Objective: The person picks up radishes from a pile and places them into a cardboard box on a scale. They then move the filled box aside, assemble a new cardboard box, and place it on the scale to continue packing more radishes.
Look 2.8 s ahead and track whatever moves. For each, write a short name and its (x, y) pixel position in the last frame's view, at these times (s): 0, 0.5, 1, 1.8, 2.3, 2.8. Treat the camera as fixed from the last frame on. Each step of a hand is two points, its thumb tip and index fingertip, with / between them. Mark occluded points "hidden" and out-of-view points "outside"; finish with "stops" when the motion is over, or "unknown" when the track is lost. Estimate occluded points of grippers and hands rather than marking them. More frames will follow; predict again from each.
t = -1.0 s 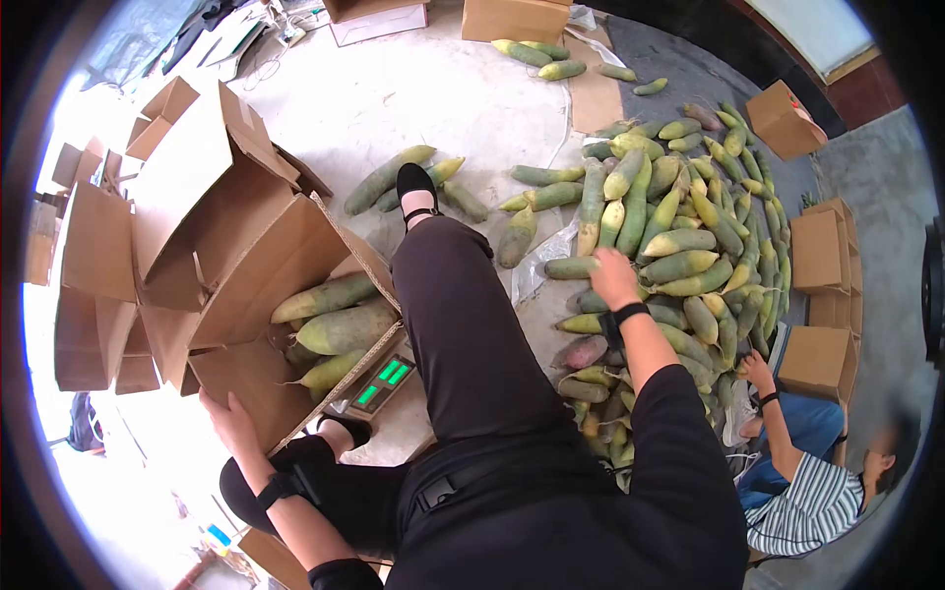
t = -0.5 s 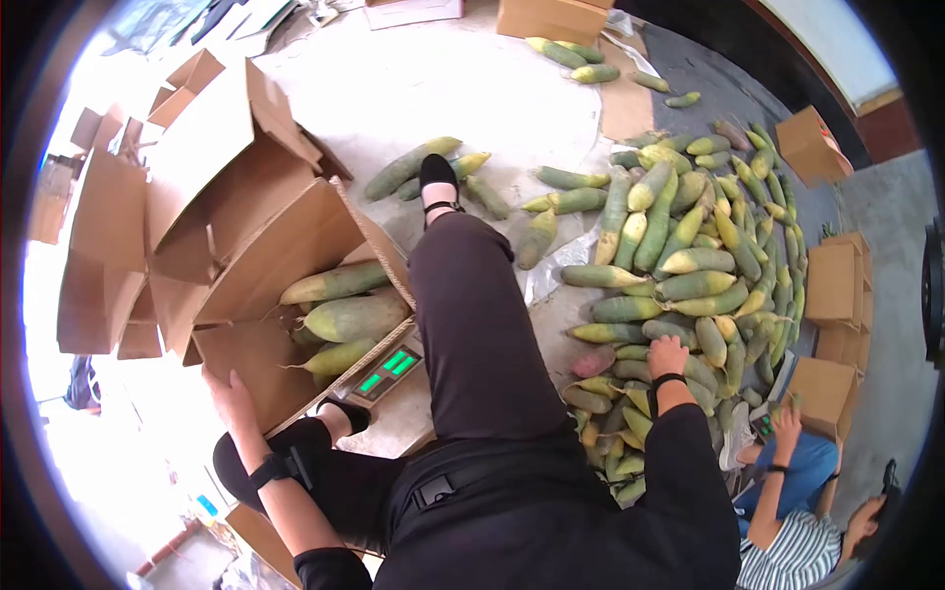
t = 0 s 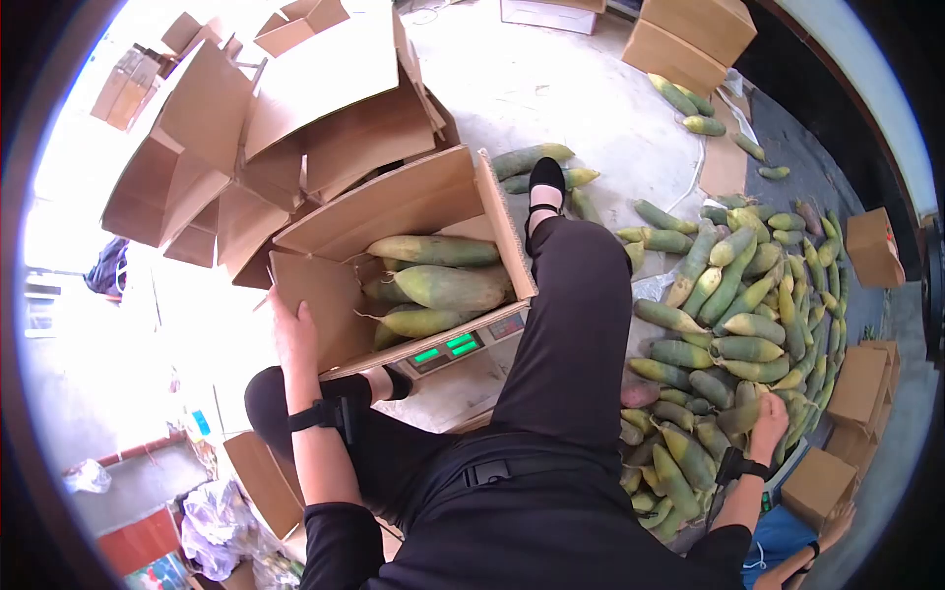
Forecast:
large green radish with a thin root tail: (740, 417) (690, 171) (387, 261) (395, 259) stops
green radish with a yellowish end: hidden hidden hidden hidden (673, 415) (698, 360)
right hand: (764, 400)/(764, 395) (849, 230)/(819, 192) (380, 230)/(376, 232) (685, 341)/(687, 338) (664, 426)/(667, 428) (747, 322)/(737, 337)

